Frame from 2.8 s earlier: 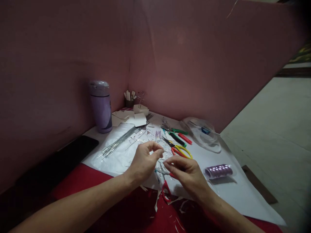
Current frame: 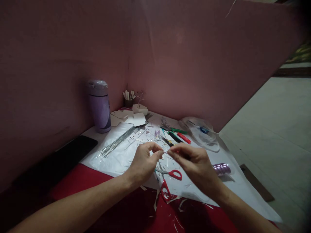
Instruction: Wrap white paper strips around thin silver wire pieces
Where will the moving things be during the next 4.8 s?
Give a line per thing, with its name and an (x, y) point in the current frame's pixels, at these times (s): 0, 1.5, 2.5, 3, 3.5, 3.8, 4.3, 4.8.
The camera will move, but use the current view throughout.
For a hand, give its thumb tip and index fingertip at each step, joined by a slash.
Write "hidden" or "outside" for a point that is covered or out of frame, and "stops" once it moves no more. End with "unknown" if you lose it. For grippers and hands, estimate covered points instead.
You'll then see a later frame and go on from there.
right hand: (169, 154)/(169, 158) (167, 158)/(168, 163) (167, 146)/(171, 151) (169, 146)/(171, 152) (167, 152)/(169, 158) (161, 162)/(162, 168) (165, 154)/(166, 158) (167, 151)/(169, 156)

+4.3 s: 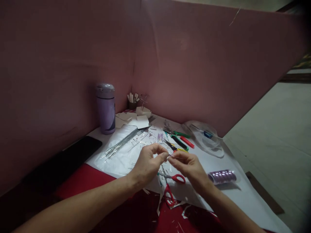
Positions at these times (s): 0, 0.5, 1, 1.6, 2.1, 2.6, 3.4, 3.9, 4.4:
left hand: (168, 153)/(169, 158) (172, 157)/(171, 162) (168, 152)/(167, 155) (169, 152)/(168, 155) (169, 151)/(172, 161) (172, 155)/(172, 160) (171, 156)/(172, 159) (175, 166)/(173, 153) (168, 158)/(171, 162)
right hand: (169, 157)/(169, 161) (171, 154)/(173, 159) (167, 158)/(167, 163) (169, 157)/(168, 155) (173, 156)/(170, 159) (172, 157)/(170, 160) (172, 159)/(169, 164) (176, 157)/(173, 162) (174, 160)/(172, 165)

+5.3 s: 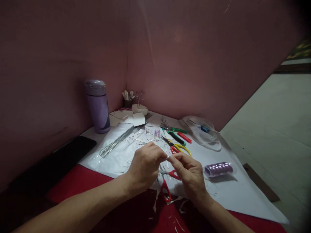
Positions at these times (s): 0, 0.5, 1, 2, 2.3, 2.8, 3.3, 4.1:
left hand: (164, 156)/(167, 162) (167, 156)/(166, 160) (162, 147)/(163, 151) (169, 159)/(167, 162) (167, 156)/(166, 159) (167, 154)/(165, 147) (171, 156)/(169, 159) (169, 153)/(165, 154)
right hand: (170, 157)/(170, 164) (170, 160)/(168, 166) (169, 160)/(168, 167) (172, 162)/(171, 168) (171, 162)/(171, 168) (175, 156)/(174, 161) (172, 158)/(170, 165) (163, 163)/(159, 170)

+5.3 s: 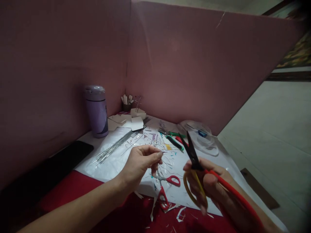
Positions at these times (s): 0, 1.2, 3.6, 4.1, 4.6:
thin wrapped wire piece: (163, 153) (162, 155) (166, 158) stops
scissors with red and yellow handles: (200, 172) (182, 189) (180, 195) (182, 198) (179, 197)
left hand: (164, 153)/(163, 156) (166, 157)/(165, 158) (163, 162)/(165, 164) (161, 163)/(164, 168) (160, 163)/(162, 167)
right hand: (206, 175)/(183, 170) (193, 182)/(169, 191) (191, 188)/(163, 190) (190, 193)/(167, 198) (187, 200)/(168, 207)

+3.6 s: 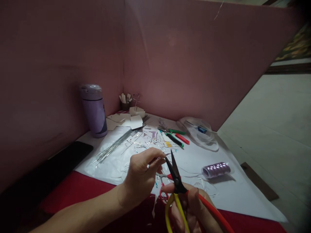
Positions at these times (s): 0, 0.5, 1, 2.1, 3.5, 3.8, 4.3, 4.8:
scissors with red and yellow handles: (181, 192) (182, 194) (179, 194) (180, 194) (169, 155) stops
left hand: (163, 159)/(165, 161) (160, 161)/(164, 165) (159, 161)/(162, 165) (161, 164)/(165, 169) (163, 162)/(160, 160) (163, 162)/(159, 158) (166, 158)/(155, 152) (165, 156)/(161, 150)
right hand: (191, 185)/(163, 188) (190, 190)/(168, 196) (188, 197)/(169, 204) (193, 194)/(170, 205) (168, 159)/(160, 155) (166, 153)/(164, 158) (178, 137)/(167, 126) (165, 160)/(160, 155)

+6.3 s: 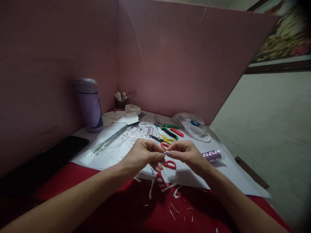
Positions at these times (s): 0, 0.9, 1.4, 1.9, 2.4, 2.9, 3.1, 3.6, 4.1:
left hand: (168, 155)/(167, 157) (162, 153)/(163, 152) (164, 151)/(163, 151) (166, 152)/(165, 153) (162, 151)/(161, 151) (167, 154)/(166, 154) (164, 154)/(163, 155) (163, 153)/(163, 155) (164, 156)/(165, 156)
right hand: (166, 152)/(167, 154) (164, 165)/(161, 169) (164, 159)/(164, 164) (164, 150)/(165, 154) (162, 156)/(161, 159) (165, 151)/(167, 155) (165, 166)/(162, 171) (164, 167)/(161, 172) (167, 166)/(163, 171)

